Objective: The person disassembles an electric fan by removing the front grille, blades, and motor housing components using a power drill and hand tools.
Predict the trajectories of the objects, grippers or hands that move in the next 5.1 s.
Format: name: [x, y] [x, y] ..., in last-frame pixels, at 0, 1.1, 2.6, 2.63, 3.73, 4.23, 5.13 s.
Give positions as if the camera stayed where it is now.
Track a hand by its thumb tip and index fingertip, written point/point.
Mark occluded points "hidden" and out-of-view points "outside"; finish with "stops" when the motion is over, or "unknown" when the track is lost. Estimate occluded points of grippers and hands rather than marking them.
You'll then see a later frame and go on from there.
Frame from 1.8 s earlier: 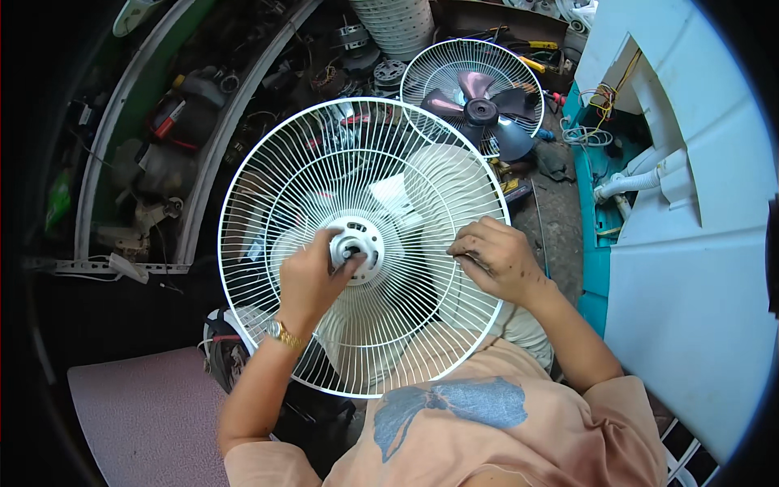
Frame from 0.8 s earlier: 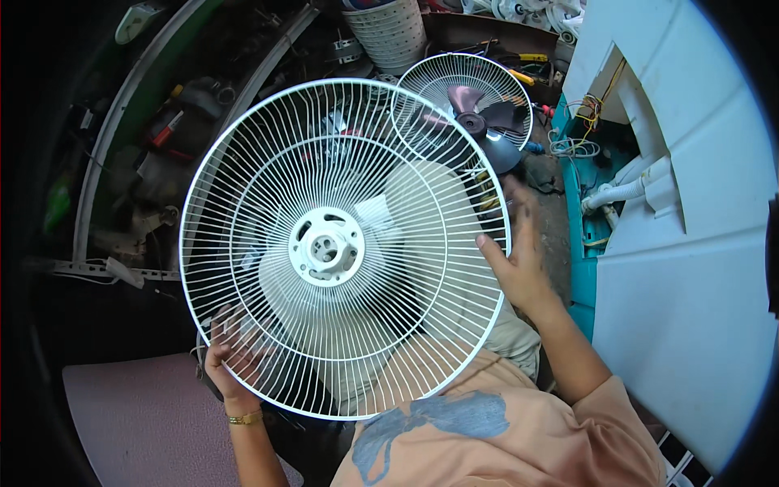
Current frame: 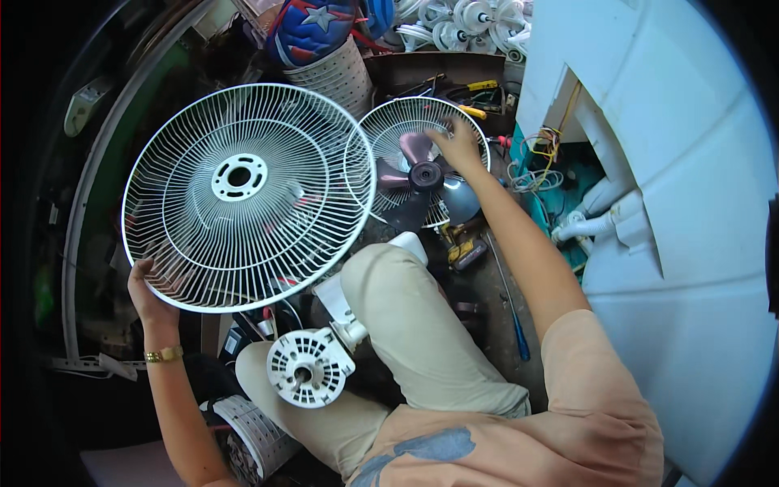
white rear fan grille: [247, 195] [311, 168] [426, 160] stops
front fan grille with dark blades: [420, 166] [411, 101] [432, 144] [420, 151] stops
white fan body with motor: [329, 343] [329, 343] [328, 346] [328, 352] [293, 356] [300, 390] [276, 386]
white plastic motor cover: hidden hidden hidden hidden [237, 378] [251, 414] [248, 428]
left hand: [149, 260]/[161, 247] [241, 204]/[247, 205] [287, 416]/[257, 342] [300, 426]/[260, 351] [189, 355]/[197, 324] [206, 397]/[212, 363] [193, 439]/[183, 381]
right hand: [428, 130]/[444, 119] [466, 132]/[463, 135] [471, 166]/[482, 149] [457, 165]/[466, 144] [244, 358]/[243, 284] [265, 393]/[259, 324] [290, 412]/[265, 381]

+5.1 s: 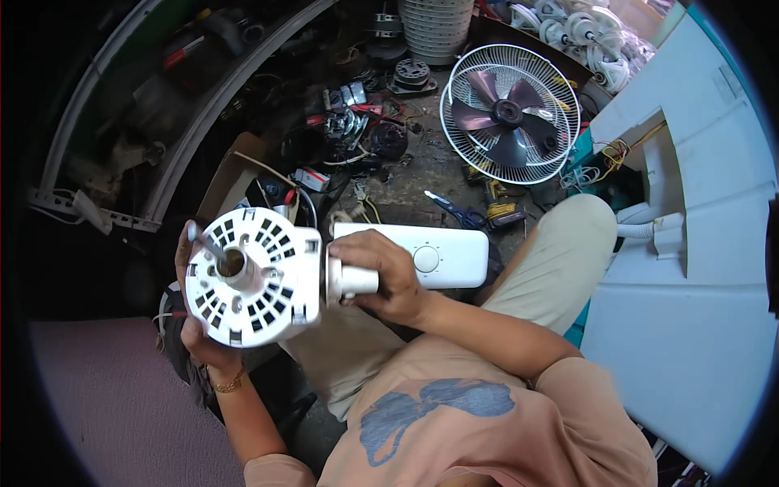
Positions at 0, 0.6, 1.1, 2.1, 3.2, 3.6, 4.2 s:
white fan body with motor: [326, 270] [336, 271] [331, 251] [346, 292] [375, 276] [356, 280] [359, 294]
white plastic motor cover: [274, 319] [290, 306] [306, 294] [321, 286] [385, 272] [391, 276] [374, 284]
small white oscillation knob: hidden hidden hidden [337, 328] [448, 293] [494, 211] [541, 114]
left hand: [186, 322]/[193, 232] [263, 264]/[273, 213] [258, 264]/[257, 190] [243, 278]/[257, 280] [368, 258]/[356, 219] [429, 287]/[414, 246] [409, 320]/[404, 277]
right hand: [339, 307]/[332, 254] [370, 309]/[377, 272] [372, 266]/[371, 229] [326, 270]/[309, 254] [451, 319]/[434, 301] [446, 335]/[441, 312] [551, 126]/[552, 102]

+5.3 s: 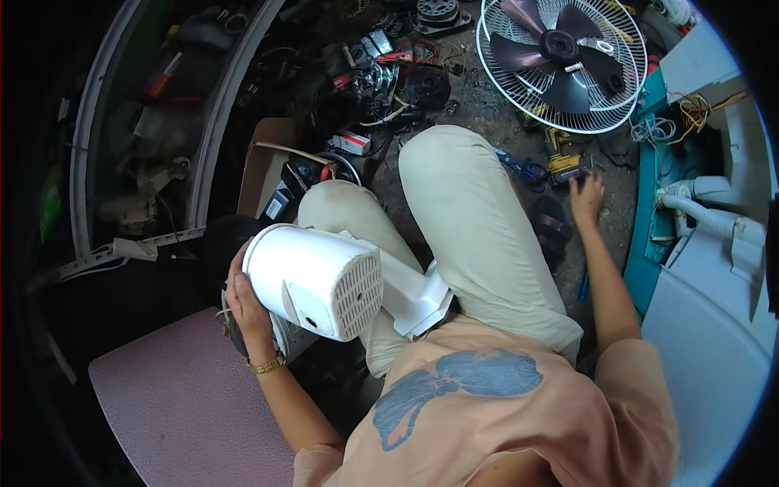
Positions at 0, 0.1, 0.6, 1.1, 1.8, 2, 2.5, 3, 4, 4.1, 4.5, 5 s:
white fan body with motor: [359, 282] [360, 289] [359, 306] [365, 304] [375, 281] [371, 279] [375, 276] [372, 280] [369, 282] [369, 283] [365, 287] [365, 290]
white plastic motor cover: [319, 282] [320, 290] [324, 308] [327, 306] [336, 312] [316, 307] [323, 296] [323, 299] [328, 306] [330, 307] [324, 317] [324, 322]
yellow and black cordless drill: [557, 153] [553, 155] [551, 147] [615, 241] [431, 457] [435, 462] [412, 444] [414, 434] [483, 420] [586, 379] [600, 232] [591, 219]
left hand: [239, 273]/[250, 245] [242, 283]/[253, 256] [247, 327]/[252, 290] [253, 325]/[254, 283] [278, 338]/[278, 316] [258, 317]/[268, 297] [264, 307]/[271, 289] [263, 311]/[269, 292] [267, 327]/[270, 308] [268, 329]/[270, 308] [264, 340]/[269, 320] [264, 347]/[269, 327]
right hand: [577, 176]/[588, 168] [552, 181]/[564, 162] [540, 156]/[551, 133] [637, 278]/[615, 219] [480, 396]/[464, 362] [474, 404]/[462, 377] [449, 402]/[436, 378] [448, 401]/[435, 379] [515, 387]/[515, 351] [601, 377]/[622, 323] [594, 244]/[612, 200] [578, 238]/[592, 205]

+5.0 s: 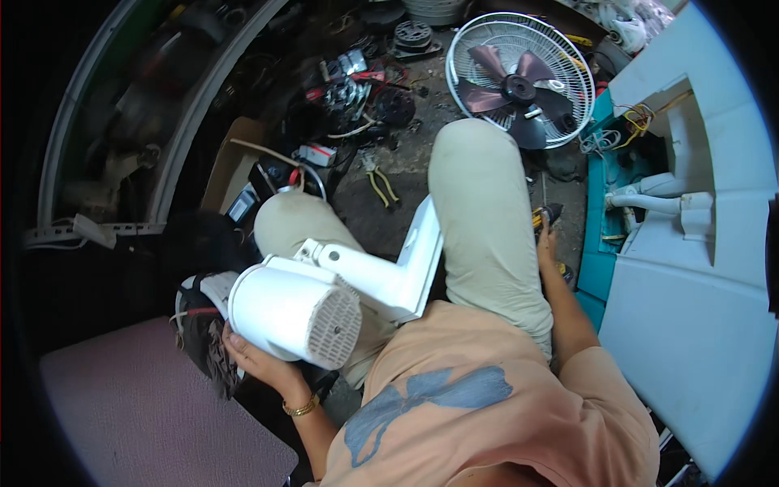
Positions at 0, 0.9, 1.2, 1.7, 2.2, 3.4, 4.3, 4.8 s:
white fan body with motor: [341, 280] [341, 278] [340, 279] [344, 269] [341, 277] [349, 300] [328, 263] [331, 271]
white plastic motor cover: [296, 314] [291, 316] [291, 312] [307, 300] [308, 317] [313, 329] [229, 284] [228, 307]
blue-handled flat screwdriver: hidden hidden hidden hidden hidden hidden [489, 172] [407, 282]
left hand: [230, 339]/[235, 319] [239, 349]/[244, 331] [238, 352]/[242, 330] [257, 348]/[257, 336] [259, 358]/[261, 341] [248, 356]/[265, 342] [287, 311]/[267, 292] [291, 305]/[284, 288]
right hand: [534, 244]/[546, 213] [357, 347]/[356, 338] [348, 353]/[347, 340] [378, 332]/[381, 315] [404, 268]/[409, 277] [537, 154]/[542, 150] [529, 216]/[521, 197] [473, 291]/[454, 273]

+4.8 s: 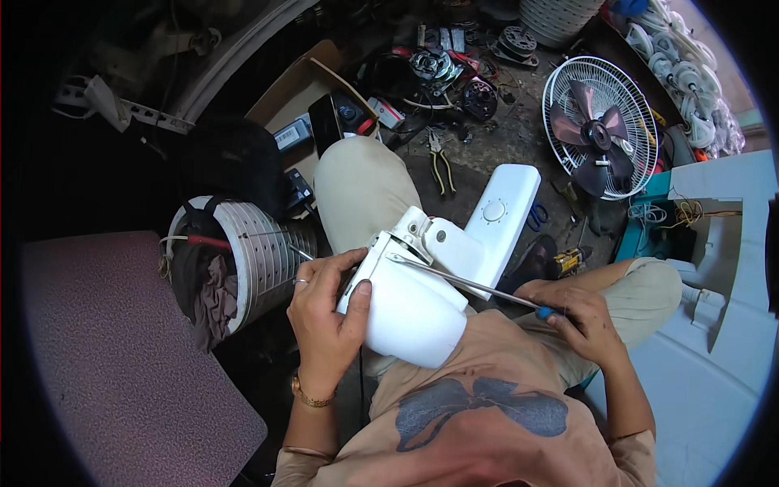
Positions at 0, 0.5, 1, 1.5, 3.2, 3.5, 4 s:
white fan body with motor: [433, 258] [425, 251] [423, 255] [425, 250] [410, 249] [411, 250] [419, 273]
white plastic motor cover: [410, 307] [397, 297] [396, 296] [389, 284] [634, 135] stops
blue-handled flat screwdriver: [487, 290] [470, 281] [574, 196] hidden hidden hidden [532, 199]
left hand: [369, 285]/[359, 258] [352, 290]/[344, 256] [338, 286]/[335, 255] [343, 272]/[343, 246] [295, 248]/[299, 236] [291, 253]/[293, 243] [267, 244]/[282, 245]
right hand: [550, 319]/[540, 297] [542, 321]/[519, 305] [589, 219]/[592, 209] [412, 376]/[433, 275] [457, 283]/[461, 217] [430, 304]/[440, 221] [448, 352]/[457, 232]

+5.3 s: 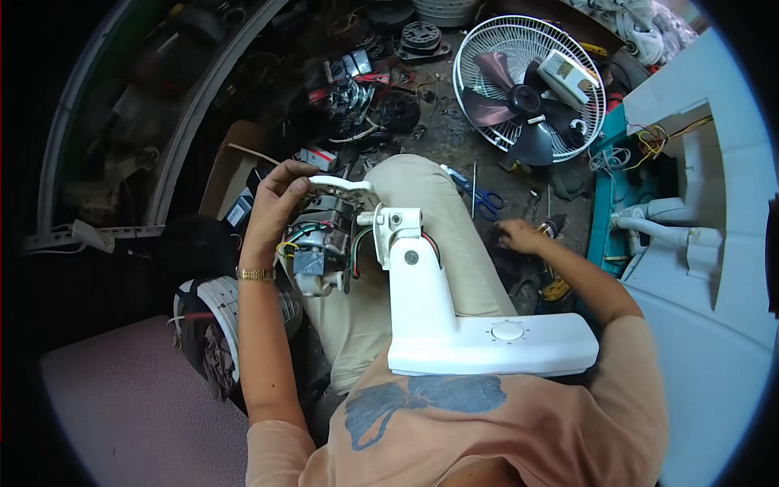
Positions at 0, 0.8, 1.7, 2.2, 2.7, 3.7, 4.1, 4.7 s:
white fan body with motor: [411, 280] [409, 277] [398, 259] [394, 270] [396, 273] [399, 279] [400, 289] [399, 294]
yellow and black cordless drill: [550, 256] [539, 241] [404, 351] [372, 369] [382, 372] [430, 374] [563, 239] [551, 233]
left hand: [307, 181]/[315, 174] [254, 271]/[249, 257] [356, 283]/[319, 266] [345, 296]/[308, 270] [346, 304]/[310, 275] [347, 302]/[343, 305] [343, 308]/[333, 317] [335, 312]/[330, 297]
right hand: [500, 241]/[496, 227] [529, 262]/[550, 232] [504, 302]/[472, 282] [475, 325]/[437, 314] [471, 330]/[433, 321] [489, 336]/[454, 326] [554, 247]/[580, 201] [543, 249]/[566, 219]

